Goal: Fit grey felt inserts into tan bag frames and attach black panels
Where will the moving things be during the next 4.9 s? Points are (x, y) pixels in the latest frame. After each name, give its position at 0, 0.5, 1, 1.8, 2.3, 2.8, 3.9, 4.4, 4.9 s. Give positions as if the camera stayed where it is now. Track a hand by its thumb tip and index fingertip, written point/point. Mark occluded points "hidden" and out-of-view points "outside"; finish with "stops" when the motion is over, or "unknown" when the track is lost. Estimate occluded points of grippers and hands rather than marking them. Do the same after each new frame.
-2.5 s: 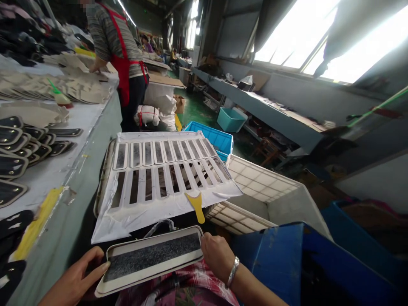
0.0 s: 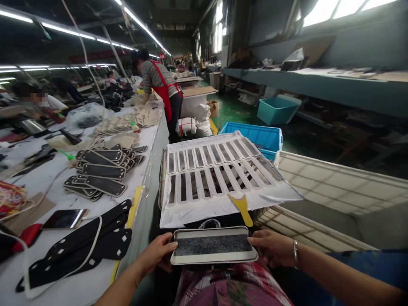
black bag piece with tan frame and grey felt insert: (213, 246) (212, 247) (213, 250) (222, 249) (215, 254) (221, 250) (210, 246) (207, 247) (214, 247)
right hand: (247, 236)/(253, 242) (254, 241)/(253, 238) (252, 240)/(250, 241) (249, 230)/(243, 232) (248, 228)/(247, 237) (240, 233)/(238, 233) (203, 233)/(201, 237) (183, 234)/(185, 240) (223, 231)/(220, 233)

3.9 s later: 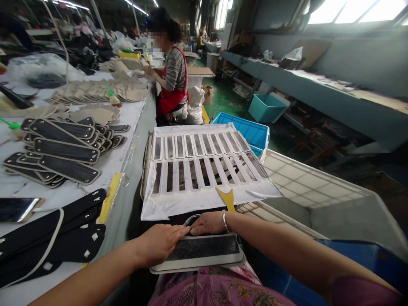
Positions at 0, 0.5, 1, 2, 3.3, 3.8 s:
left hand: (175, 243)/(191, 231) (155, 247)/(171, 233) (163, 250)/(177, 234) (235, 263)/(236, 266) (230, 257)/(229, 253) (215, 262)/(213, 265)
right hand: (192, 234)/(188, 238) (168, 236)/(169, 240) (213, 233)/(209, 234) (243, 265)/(237, 283) (244, 277)/(235, 263) (237, 283)/(229, 260)

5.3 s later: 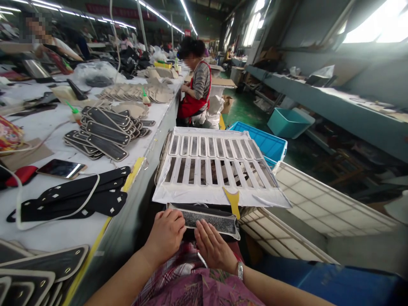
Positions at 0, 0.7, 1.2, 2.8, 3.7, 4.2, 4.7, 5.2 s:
black bag piece with tan frame and grey felt insert: (203, 221) (199, 220) (197, 219) (204, 221) (194, 217) (197, 223) stops
yellow plastic scraper: (233, 201) (233, 201) (233, 201) (244, 188) (187, 197) (180, 200) stops
left hand: (185, 226)/(184, 230) (164, 220)/(165, 224) (158, 219)/(162, 214) (176, 230)/(175, 201) (152, 207)/(169, 203) (156, 211)/(164, 212) (162, 212)/(163, 211) (159, 216)/(163, 216)
right hand: (198, 246)/(195, 230) (187, 239)/(178, 227) (168, 235)/(162, 218) (243, 190)/(242, 192) (164, 191)/(174, 195) (157, 199)/(168, 201) (162, 196)/(172, 200) (159, 198)/(170, 201)

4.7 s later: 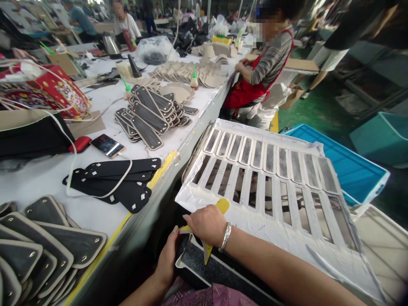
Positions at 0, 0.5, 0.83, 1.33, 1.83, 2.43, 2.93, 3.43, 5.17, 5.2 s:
black bag piece with tan frame and grey felt insert: (219, 274) (217, 272) (218, 273) (219, 272) (218, 274) (212, 271) (222, 285) (228, 286) stops
yellow plastic scraper: (209, 228) (207, 225) (205, 222) (199, 218) (206, 223) (218, 241) (219, 246) (238, 251) outside outside
left hand: (180, 238)/(181, 230) (176, 239)/(181, 235) (180, 251)/(179, 242) (181, 254)/(180, 246) (180, 253)/(182, 243) (184, 235)/(193, 229) (183, 232)/(195, 228) (194, 235)/(204, 234) (279, 298)/(280, 302) (280, 298)/(280, 304)
right hand: (185, 218)/(195, 223) (180, 221)/(193, 226) (180, 226)/(192, 227) (173, 230)/(185, 227) (179, 226)/(193, 229) (194, 230)/(197, 232) (195, 230)/(205, 236) (213, 236)/(224, 242) (283, 278)/(285, 296) (282, 278)/(284, 296)

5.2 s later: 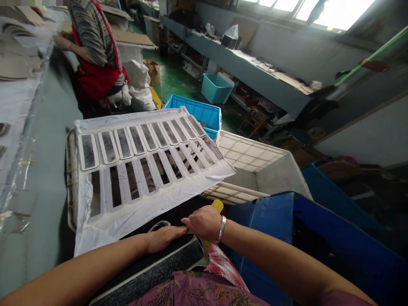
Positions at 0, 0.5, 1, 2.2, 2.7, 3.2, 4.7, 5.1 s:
black bag piece with tan frame and grey felt insert: (153, 274) (152, 277) hidden (164, 277) (152, 284) (157, 287) (149, 280) (146, 285)
yellow plastic scraper: (209, 224) (213, 236) (225, 233) (241, 231) (243, 272) (229, 260) (217, 256) (205, 249)
left hand: (186, 235)/(194, 233) (193, 235)/(202, 237) unknown
right hand: (183, 221)/(194, 226) (187, 226)/(196, 234) (206, 216)/(212, 229) (238, 203)/(227, 219) (246, 276)/(232, 267) (221, 262)/(222, 262) (212, 252)/(208, 258) (203, 250)/(197, 251)

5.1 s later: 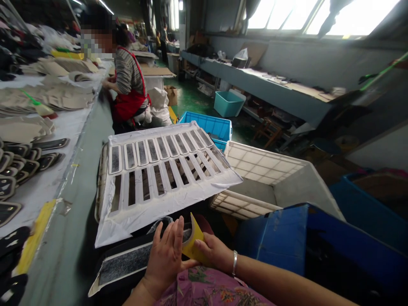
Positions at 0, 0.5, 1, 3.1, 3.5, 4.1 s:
black bag piece with tan frame and grey felt insert: (143, 258) (143, 266) (140, 262) (147, 255) (135, 279) (152, 261)
yellow plastic scraper: (197, 242) (224, 229) hidden hidden (192, 247) outside
left hand: (195, 253)/(184, 220) (190, 261)/(183, 229) (187, 257)/(183, 226) (187, 261)/(180, 227) (85, 300)/(88, 264) (61, 279)/(109, 247)
right hand: (194, 241)/(191, 245) (213, 227)/(214, 232) unknown

